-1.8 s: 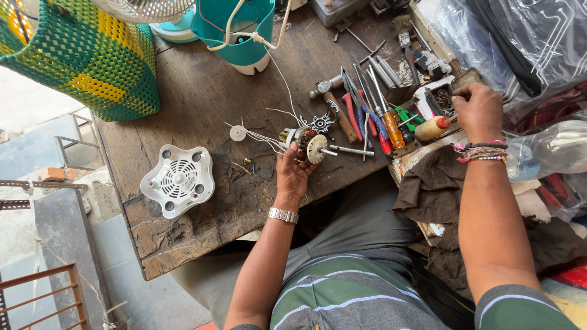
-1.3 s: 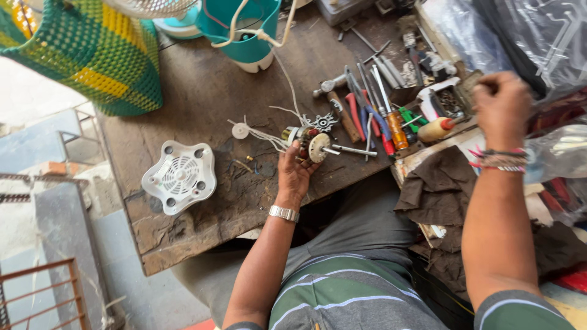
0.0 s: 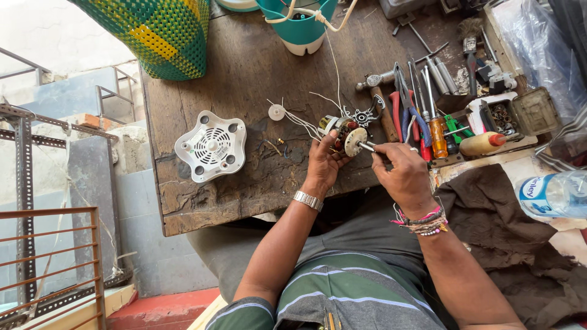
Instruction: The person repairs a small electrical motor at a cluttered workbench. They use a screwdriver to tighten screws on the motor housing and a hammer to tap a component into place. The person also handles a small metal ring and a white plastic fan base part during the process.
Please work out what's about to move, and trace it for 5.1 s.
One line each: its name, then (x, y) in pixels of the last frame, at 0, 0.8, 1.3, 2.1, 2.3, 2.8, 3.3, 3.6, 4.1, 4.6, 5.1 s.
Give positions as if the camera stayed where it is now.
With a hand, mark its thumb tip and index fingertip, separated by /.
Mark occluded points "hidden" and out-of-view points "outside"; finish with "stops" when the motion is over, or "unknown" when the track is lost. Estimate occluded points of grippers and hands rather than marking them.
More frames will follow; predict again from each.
right hand: (375, 155)/(379, 146) (366, 152)/(371, 144) (367, 154)/(373, 143) (367, 152)/(371, 143) (366, 153)/(367, 142) (369, 152)/(368, 144) (367, 154)/(373, 143) (368, 151)/(373, 144) (367, 151)/(374, 142) (369, 153)/(372, 143) (367, 148)/(367, 141)

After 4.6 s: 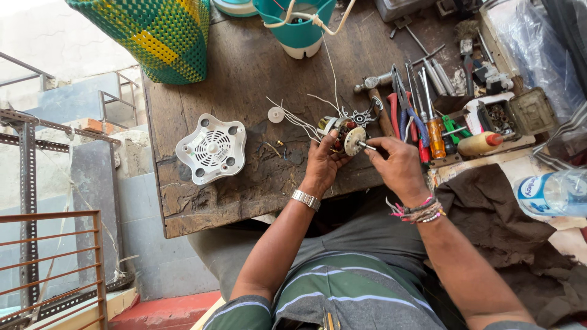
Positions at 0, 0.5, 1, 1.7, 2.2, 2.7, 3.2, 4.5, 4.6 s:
left hand: (332, 133)/(329, 128) (330, 132)/(328, 128) (333, 132)/(328, 128) (334, 134)/(329, 128) (341, 142)/(320, 119) (335, 146)/(316, 122) (334, 147)/(316, 123) (318, 133)/(346, 130) (318, 134)/(347, 131)
right hand: (366, 152)/(369, 143) (365, 148)/(364, 140) (364, 150)/(367, 140) (359, 148)/(361, 141) (367, 184)/(370, 170) (338, 160)/(359, 134) (346, 156)/(348, 139) (339, 161)/(356, 124) (338, 161)/(355, 123)

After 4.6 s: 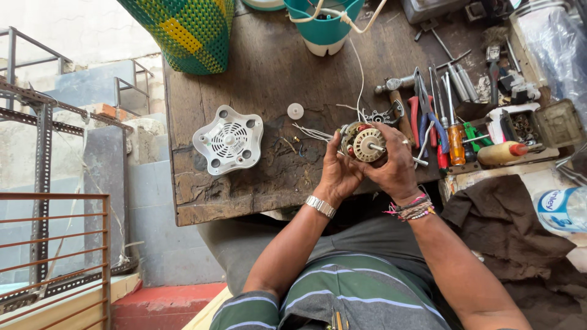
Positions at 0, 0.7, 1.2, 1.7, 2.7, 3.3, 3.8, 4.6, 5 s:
small electric motor with wires: (363, 141) (358, 144) (355, 144) (341, 141) stops
metal motor end bracket: (382, 117) (382, 117) (382, 117) (382, 117) (382, 117) (382, 122) (394, 136) (364, 148) (362, 147)
left hand: (335, 131)/(364, 131) (346, 142)/(344, 131) (338, 139)/(347, 131) (320, 132)/(339, 129) (318, 134)/(338, 130) (318, 134)/(336, 129) (320, 133)/(339, 128) stops
right hand: (354, 159)/(376, 122) (368, 158)/(382, 146) (371, 155)/(385, 143) (392, 107)/(406, 101) (390, 149)/(392, 144) (376, 134)/(391, 112) (395, 159)/(415, 134) (372, 167)/(383, 142) (364, 168)/(380, 139)

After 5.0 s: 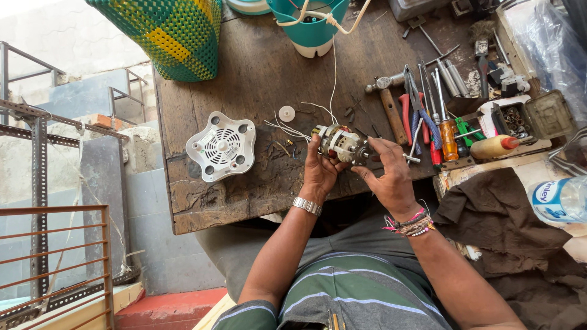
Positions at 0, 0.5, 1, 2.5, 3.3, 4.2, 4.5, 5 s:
small electric motor with wires: (335, 142) (335, 142) (336, 143) (350, 144) (343, 143) (330, 139) (325, 137) (325, 138)
metal motor end bracket: (352, 148) (350, 148) (346, 148) (371, 146) (359, 145) (341, 143) (335, 141) (333, 142)
left hand: (314, 137)/(334, 132) (313, 137)/(333, 133) (317, 140)/(333, 136) (354, 151)/(332, 139) (337, 148)/(325, 136) (317, 144)/(328, 128) (309, 142)/(325, 127) (307, 141)/(324, 127)
right hand: (356, 169)/(371, 139) (351, 169)/(363, 141) (349, 165)/(360, 140) (373, 158)/(377, 139) (364, 158)/(370, 136) (389, 151)/(404, 133) (400, 134)/(409, 119) (389, 107)/(393, 82)

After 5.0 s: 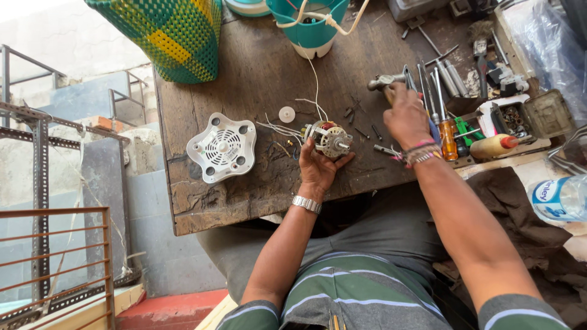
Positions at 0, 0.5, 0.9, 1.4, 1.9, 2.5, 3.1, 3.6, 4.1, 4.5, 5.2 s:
small electric motor with wires: (327, 138) (333, 134) (337, 136) (337, 137) (337, 138) (336, 138) (338, 140) stops
metal motor end bracket: (337, 142) (341, 137) (345, 139) (350, 144) (352, 145) (351, 146) (352, 146) (360, 149) (361, 150) (359, 150) (355, 150)
ball-peen hammer with wooden handle: (391, 97) (398, 153) (392, 150) (417, 125) (396, 134) stops
left hand: (310, 141)/(327, 127) (313, 134)/(337, 124) (319, 133)/(337, 121) (336, 144)/(322, 129) (339, 144)/(323, 130) (340, 144)/(323, 130) (340, 146)/(323, 130) (354, 154)/(324, 131) (355, 156)/(325, 132) (353, 155)/(324, 132) (350, 155)/(324, 132)
right hand: (392, 107)/(396, 83) (387, 167)/(394, 146) (382, 164)/(392, 137) (422, 145)/(412, 126) (344, 159)/(361, 127) (343, 159)/(360, 129) (343, 157)/(362, 129) (348, 163)/(368, 133) (350, 159)/(367, 135) stops

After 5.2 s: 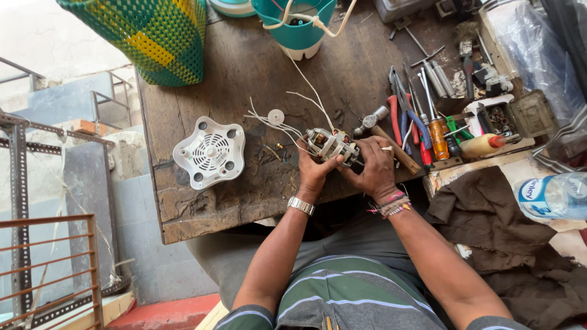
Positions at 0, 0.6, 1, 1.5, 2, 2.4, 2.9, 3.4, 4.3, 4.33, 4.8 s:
dark brown rag: (473, 202) (473, 202) (473, 202) (466, 193) (380, 109) (373, 103) (374, 103) (400, 88) stops
right hand: (338, 165)/(355, 140) (393, 126)/(396, 99) (423, 129)/(437, 110) (468, 210)/(475, 196) (395, 84)/(390, 81) (389, 78)/(381, 75) (394, 69)/(396, 74) (435, 130)/(447, 127) (465, 228)/(478, 211) (466, 225)/(479, 208) (388, 119)/(409, 77)

